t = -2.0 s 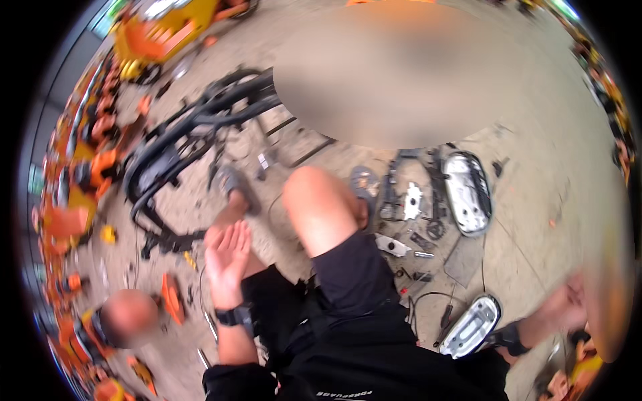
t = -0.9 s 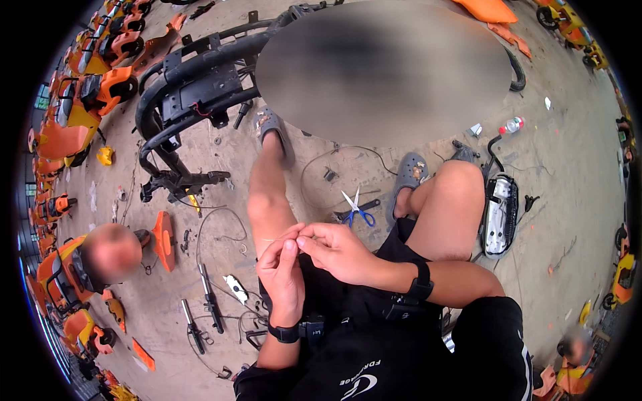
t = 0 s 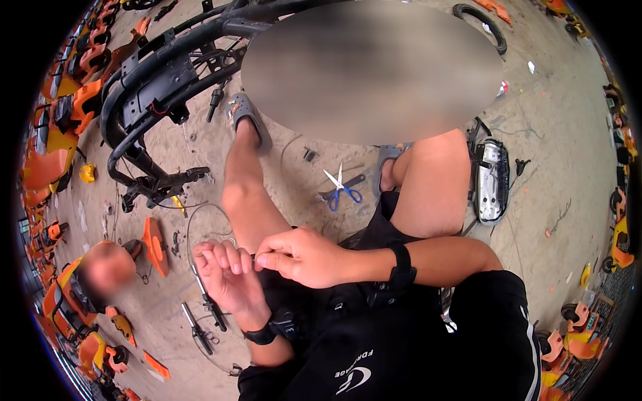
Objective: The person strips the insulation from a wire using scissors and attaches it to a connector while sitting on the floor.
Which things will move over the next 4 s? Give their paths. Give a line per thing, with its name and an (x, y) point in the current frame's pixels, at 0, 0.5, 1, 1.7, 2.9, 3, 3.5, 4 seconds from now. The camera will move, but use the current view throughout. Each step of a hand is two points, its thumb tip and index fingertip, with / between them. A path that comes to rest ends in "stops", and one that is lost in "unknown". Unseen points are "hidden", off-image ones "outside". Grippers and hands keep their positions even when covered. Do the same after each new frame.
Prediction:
short thin wire piece: (250, 257) hidden hidden (280, 246) hidden hidden hidden hidden
left hand: (204, 254)/(206, 247) (174, 267)/(176, 258) (252, 241)/(251, 237) (252, 234)/(256, 228) (189, 211)/(210, 189) (193, 205)/(209, 185) (206, 200)/(226, 187) (209, 221)/(223, 208)
right hand: (265, 262)/(264, 265) (272, 266)/(271, 270) (270, 261)/(261, 231) (295, 253)/(290, 249) (221, 221)/(222, 229) (222, 219)/(222, 224) (373, 214)/(361, 208) (425, 242)/(425, 247)

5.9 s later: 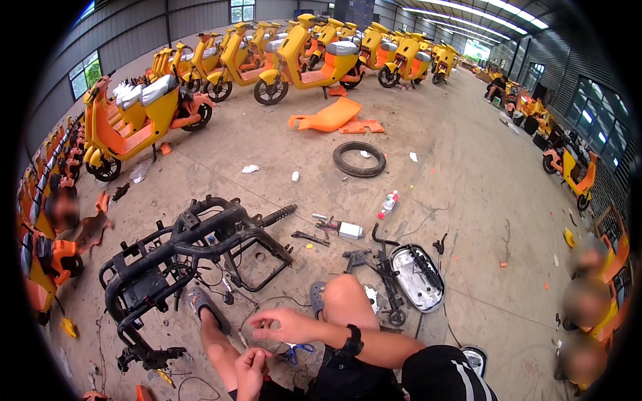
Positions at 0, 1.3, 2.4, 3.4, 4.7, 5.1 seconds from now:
small red-handled metal tool: (246, 347) (236, 352) (246, 352) (268, 341) (268, 346) (298, 369)
left hand: (262, 353)/(271, 358) (248, 358)/(258, 364) (258, 361)/(264, 364) (255, 355)/(240, 334) (247, 347)/(256, 349) (280, 373)/(280, 374)
right hand: (256, 335)/(253, 328) (263, 337)/(277, 348) (262, 359)/(254, 348) (267, 325)/(264, 330) (262, 345)/(264, 348) (276, 362)/(281, 362)

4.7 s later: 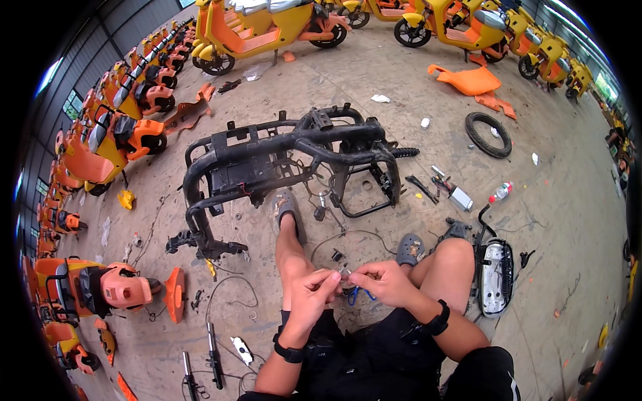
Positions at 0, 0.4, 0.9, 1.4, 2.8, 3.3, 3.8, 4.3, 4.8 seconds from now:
small red-handled metal tool: (338, 277) (352, 311) (342, 288) (338, 279) (338, 276) (341, 291) (334, 295) (332, 282) (327, 294)
left hand: (337, 275)/(344, 280) (355, 314)/(352, 315) (348, 288)/(345, 289) (336, 275)/(342, 280) (340, 276)/(340, 283) (340, 291)/(342, 299) (337, 300)/(335, 300) (335, 278)/(337, 288) (324, 283)/(328, 299)
right hand: (354, 278)/(350, 282) (354, 301)/(357, 303) (351, 282)/(353, 286) (350, 282)/(350, 287) (346, 279)/(347, 285) (346, 290)/(348, 298) (348, 299)/(352, 301) (342, 285)/(345, 298) (341, 293)/(338, 299)

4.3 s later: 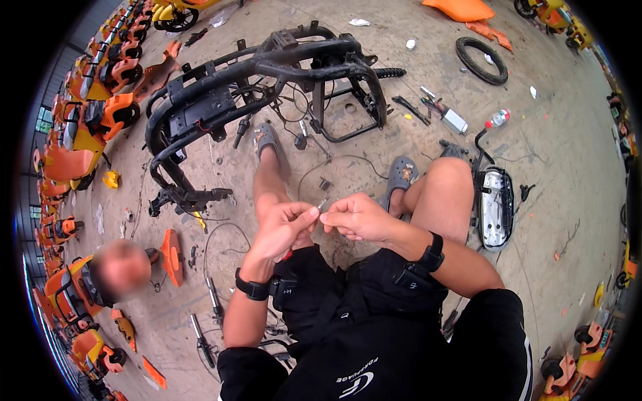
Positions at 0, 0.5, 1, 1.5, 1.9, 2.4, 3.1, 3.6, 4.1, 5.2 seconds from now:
small red-handled metal tool: (313, 215) (305, 230) (293, 216) (279, 218) (298, 207) (316, 212) (358, 220) (343, 219) (352, 233) (321, 265)
left hand: (315, 210)/(319, 221) (301, 216)/(307, 236) (296, 210)/(301, 223) (272, 200)/(278, 202) (295, 187)/(303, 195) (317, 201)/(323, 211) (359, 218)/(358, 233) (343, 216)/(345, 228) (355, 209)/(362, 223) (346, 237)/(356, 247)
right hand: (323, 217)/(329, 232) (321, 227)/(320, 235) (325, 189)/(332, 205) (512, 174)/(510, 143) (485, 400)/outside (397, 223)/(379, 221) (365, 226)/(357, 207) (348, 227)/(342, 222) (367, 210)/(361, 213) (354, 230)/(351, 232)

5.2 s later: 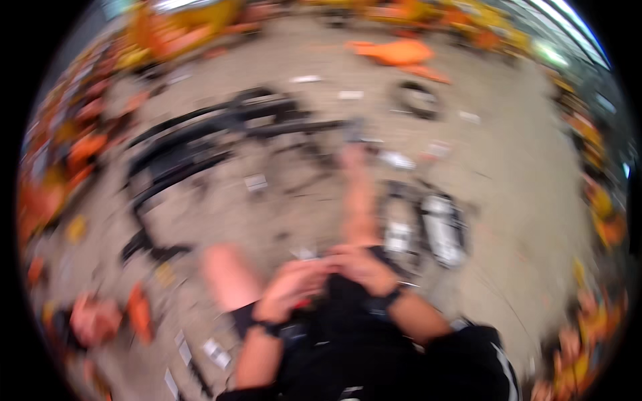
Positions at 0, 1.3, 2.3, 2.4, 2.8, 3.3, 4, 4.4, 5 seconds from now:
small red-handled metal tool: (306, 293) (326, 242) (324, 258) (327, 258) (319, 259) (310, 263) (298, 263) (380, 236) (423, 322)
left hand: (327, 264)/(337, 272) (328, 237)/(326, 242) (327, 237)/(330, 247) (327, 239)/(331, 250) (314, 241)/(321, 254) (304, 247)/(313, 261) (292, 245)/(302, 251) (298, 244)/(305, 240) (304, 247)/(313, 252)
right hand: (332, 260)/(330, 262) (333, 240)/(328, 242) (334, 242)/(330, 247) (337, 243)/(332, 247) (327, 244)/(317, 239) (317, 243)/(306, 242) (302, 242)/(294, 251) (393, 206)/(382, 208) (432, 306)/(430, 311)

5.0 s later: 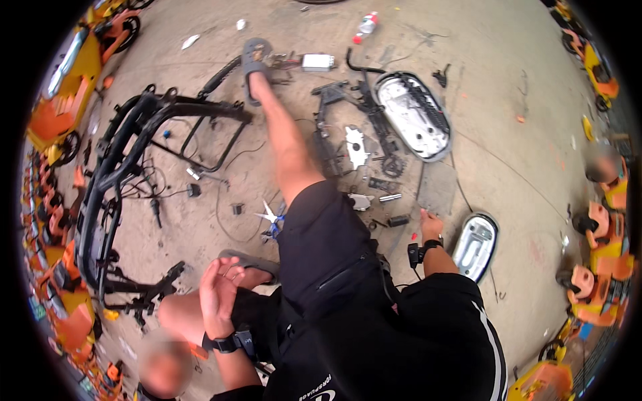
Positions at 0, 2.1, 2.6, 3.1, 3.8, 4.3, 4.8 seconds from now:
long thin dark cable: (223, 180) (223, 180) (223, 180) (223, 180) (234, 191) (224, 180) hidden
left hand: (214, 262)/(225, 260) (149, 258)/(155, 250) (156, 253)/(161, 245) (155, 226)/(158, 220) (138, 269)/(139, 266) (138, 248)/(142, 243) (189, 207)/(174, 196)

